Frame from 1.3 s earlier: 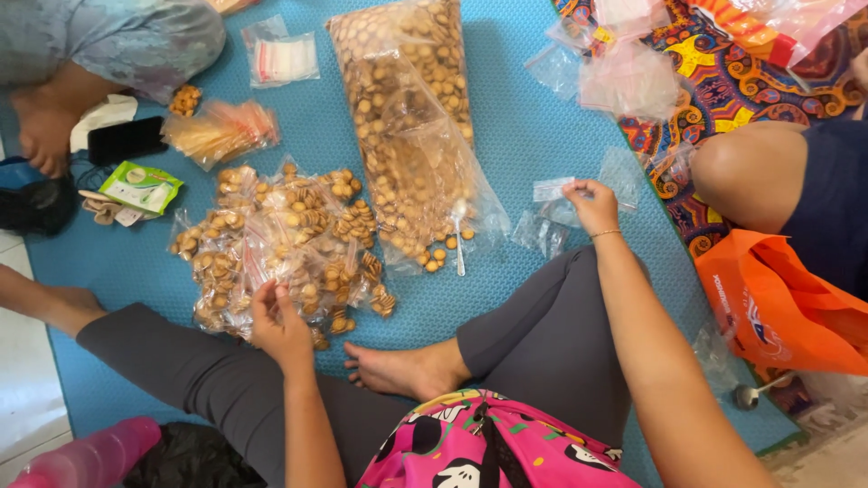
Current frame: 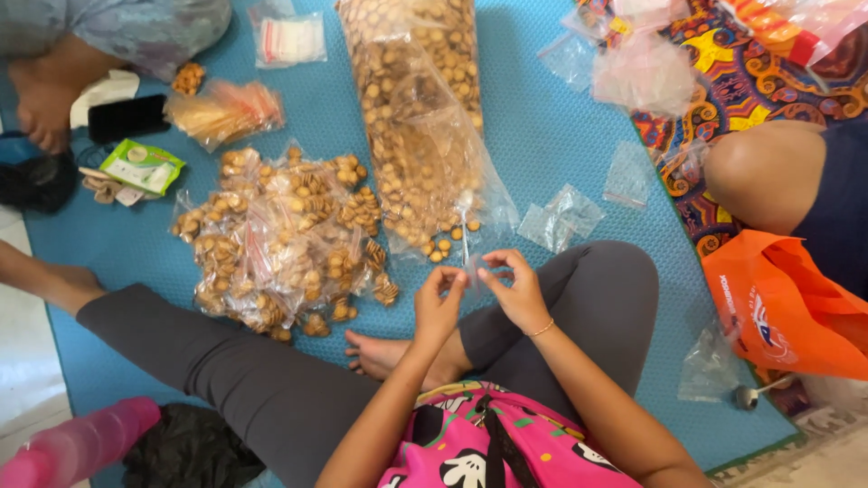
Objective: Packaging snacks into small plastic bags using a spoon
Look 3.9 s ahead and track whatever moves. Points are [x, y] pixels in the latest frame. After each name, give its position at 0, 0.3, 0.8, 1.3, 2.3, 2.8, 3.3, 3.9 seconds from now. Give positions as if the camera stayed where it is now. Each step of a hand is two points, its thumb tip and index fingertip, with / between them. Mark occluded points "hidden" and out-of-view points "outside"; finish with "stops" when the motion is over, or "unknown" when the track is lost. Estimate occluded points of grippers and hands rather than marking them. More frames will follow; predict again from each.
small clear zip bag: [472, 275] [461, 275] [467, 278] [460, 277] [463, 279] [473, 277] [464, 271] [448, 271]
left hand: [462, 275]/[463, 275] [451, 273]/[452, 273] [470, 279]/[468, 274] [461, 275]/[461, 280] [464, 274]/[459, 284] [480, 295]/[479, 250] [473, 276]/[469, 256] [458, 278]/[452, 255]
right hand: [480, 272]/[485, 258] [472, 279]/[472, 268] [472, 279]/[475, 282] [463, 284]/[462, 275] [473, 286]/[462, 285] [467, 282]/[471, 278] [476, 258]/[474, 257] [464, 262]/[462, 232]

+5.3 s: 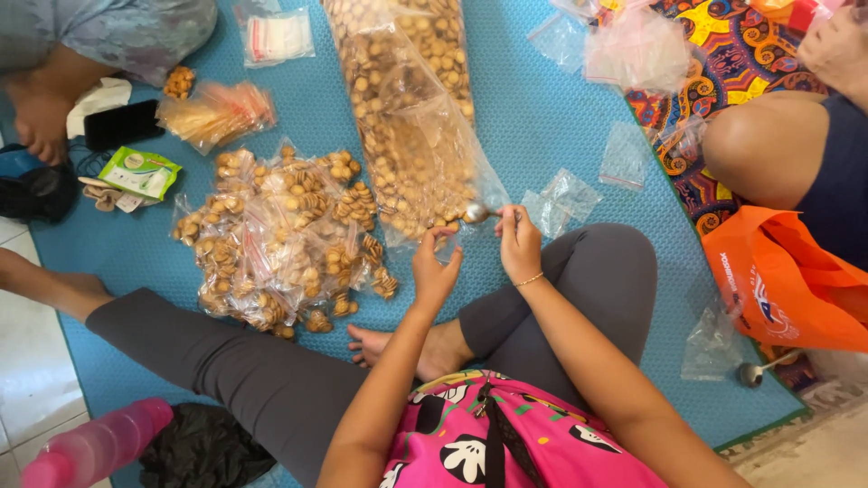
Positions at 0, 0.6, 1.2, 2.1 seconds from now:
metal spoon: [488, 213] [474, 221] [485, 221] [474, 233]
spoonful of small round cookies: hidden [454, 218] [461, 217] [445, 234]
left hand: [459, 249]/[451, 230] [458, 249]/[447, 230] [458, 242]/[446, 226] [461, 232]/[448, 221]
right hand: [510, 209]/[500, 215] [511, 216]/[491, 215] [534, 207]/[512, 215] [507, 242]/[492, 247]

